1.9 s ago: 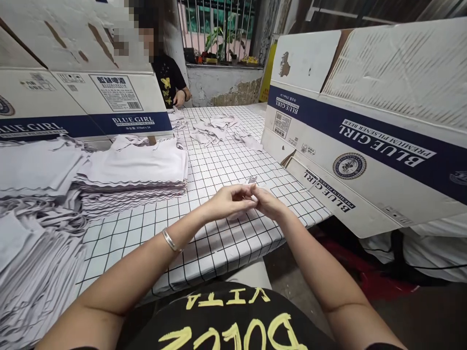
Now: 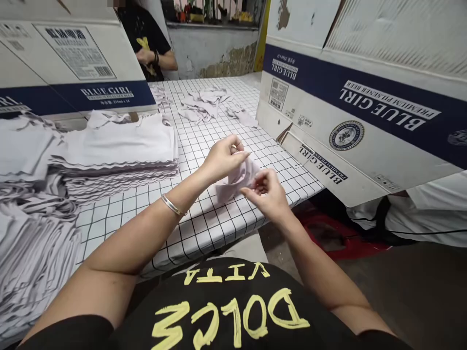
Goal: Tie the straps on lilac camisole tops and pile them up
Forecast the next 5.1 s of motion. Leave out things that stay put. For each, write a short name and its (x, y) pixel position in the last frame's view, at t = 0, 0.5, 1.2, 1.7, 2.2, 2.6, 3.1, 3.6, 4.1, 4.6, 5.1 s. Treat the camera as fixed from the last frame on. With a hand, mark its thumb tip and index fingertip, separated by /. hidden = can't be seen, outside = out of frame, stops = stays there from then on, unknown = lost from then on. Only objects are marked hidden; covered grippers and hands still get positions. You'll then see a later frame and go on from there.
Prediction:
lilac camisole top: (236, 179) (237, 156) (209, 210) (210, 217) (218, 222) (225, 181) (229, 205) (222, 201) (195, 202) (219, 209) (232, 191)
left hand: (246, 155)/(239, 154) (237, 106)/(234, 97) (179, 208)/(190, 192) (217, 207)/(214, 206) (192, 255)/(168, 253) (185, 205)/(181, 208) (207, 208)/(204, 207) (212, 192)/(210, 194) (205, 189)/(200, 192) (174, 211)/(165, 209) (176, 181)/(167, 172)
right hand: (246, 190)/(255, 185) (262, 140)/(270, 140) (247, 217)/(244, 207) (232, 209)/(239, 203) unknown

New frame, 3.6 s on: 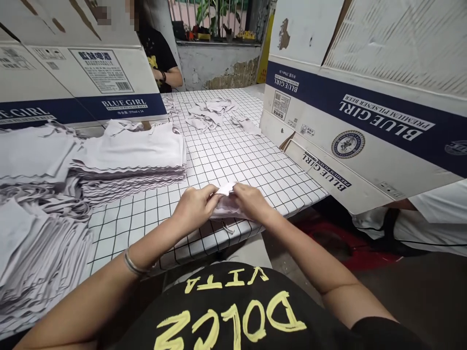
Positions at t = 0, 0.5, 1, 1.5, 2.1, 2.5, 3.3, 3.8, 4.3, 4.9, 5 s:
lilac camisole top: (228, 204) (203, 205) (227, 210) (241, 193) (255, 146) (253, 159) (242, 187) (240, 194) (246, 194) (235, 194) (235, 196)
left hand: (219, 195)/(217, 198) (214, 192)/(209, 195) (188, 210)/(179, 209) (192, 183)/(183, 175) (201, 147)/(188, 154) (201, 143)/(193, 146) (199, 218)/(211, 210) (210, 177)/(208, 178) (216, 151)/(213, 148) (228, 146)/(233, 142) (229, 151)/(235, 148)
right hand: (230, 199)/(231, 197) (223, 217)/(219, 198) (263, 206)/(259, 193) (308, 171)/(302, 158) (329, 88)/(324, 109) (308, 133)/(306, 133) (284, 201)/(282, 200) (227, 204)/(224, 195) (210, 213)/(208, 197) (235, 166)/(230, 164) (236, 159)/(233, 157)

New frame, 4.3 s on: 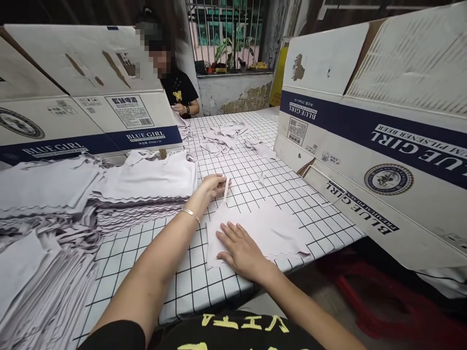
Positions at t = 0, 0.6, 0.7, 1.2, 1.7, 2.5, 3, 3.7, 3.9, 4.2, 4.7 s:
lilac camisole top: (259, 231) (246, 237) (247, 242) (245, 239) (242, 241) (242, 241) (244, 240) (242, 248) (244, 246) (246, 251) (250, 250)
left hand: (227, 179)/(224, 176) (240, 181)/(245, 177) (240, 187)/(246, 183) (233, 219)/(228, 216) (232, 226)/(229, 225) (234, 223)/(231, 228) (234, 224)/(230, 227) (241, 303)/(248, 263) (240, 301)/(246, 262) (243, 218)/(241, 221) (261, 192)/(258, 192)
right hand: (218, 255)/(216, 232) (247, 203)/(241, 199) (248, 197)/(244, 193) (242, 197)/(247, 197) (239, 210)/(243, 203) (237, 221)/(239, 214) (232, 222)/(235, 213) (208, 195)/(210, 195) (214, 191)/(221, 188) (260, 222)/(265, 224) (269, 218)/(273, 224)

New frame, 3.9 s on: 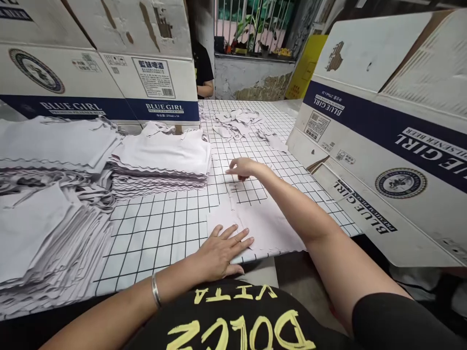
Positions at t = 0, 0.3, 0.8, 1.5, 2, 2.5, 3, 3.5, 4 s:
lilac camisole top: (252, 227) (252, 232) (255, 232) (254, 226) (258, 230) (260, 235) (261, 231) (256, 233) (254, 233)
left hand: (245, 272)/(253, 240) (254, 202)/(250, 205) (271, 182)/(268, 181) (290, 243)/(292, 225) (289, 201)/(301, 211) (300, 198)/(308, 208) (276, 221)/(266, 215) (275, 222)/(270, 222) (276, 223)/(267, 223)
right hand: (228, 173)/(234, 172) (269, 208)/(272, 211) (277, 206)/(280, 212) (280, 150)/(281, 148) (308, 244)/(300, 234) (297, 233)/(292, 228) (303, 211)/(301, 207) (280, 214)/(283, 212) (278, 218)/(278, 218)

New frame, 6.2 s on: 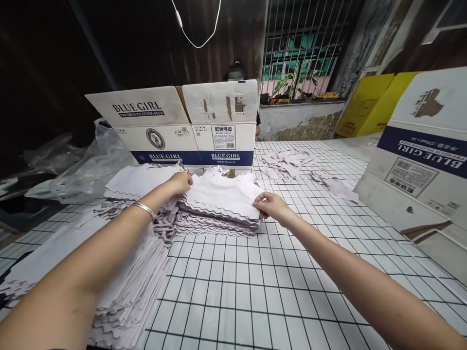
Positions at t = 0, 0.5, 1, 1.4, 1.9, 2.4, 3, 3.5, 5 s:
lilac camisole top: (221, 194) (220, 188) (219, 187) (219, 188) (222, 188) (239, 212) stops
lilac camisole top: (337, 188) (337, 188) (337, 188) (337, 188) (337, 188) (337, 188) (343, 187) (350, 284) (345, 271)
left hand: (191, 189)/(194, 187) (251, 221)/(252, 202) (251, 222)/(252, 203) unknown
right hand: (251, 206)/(257, 205) (238, 173)/(244, 173) (248, 150)/(248, 152) (254, 154)/(253, 155) (253, 162)/(254, 160) (280, 177)/(281, 173) (331, 187)/(331, 185) outside (376, 302)/(383, 290)

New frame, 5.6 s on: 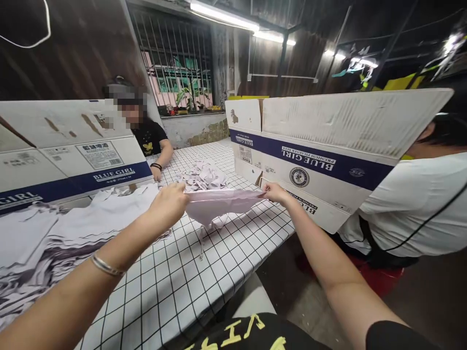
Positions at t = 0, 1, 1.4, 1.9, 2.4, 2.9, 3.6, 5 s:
lilac camisole top: (221, 204) (228, 188) (213, 162) (227, 240) (221, 245) (210, 247) (216, 247) (209, 252)
left hand: (178, 200)/(185, 205) (191, 178)/(191, 178) (177, 156)/(177, 153) (191, 282)/(198, 277) (232, 289)/(232, 260) (230, 292)/(231, 260) (210, 238)/(216, 237) (204, 222)/(207, 216)
right hand: (259, 197)/(265, 192) (269, 175)/(268, 171) (244, 154)/(253, 158) (278, 241)/(278, 238) (194, 228)/(202, 224) (192, 185)/(191, 186) (211, 250)/(210, 254) (205, 247)/(205, 238)

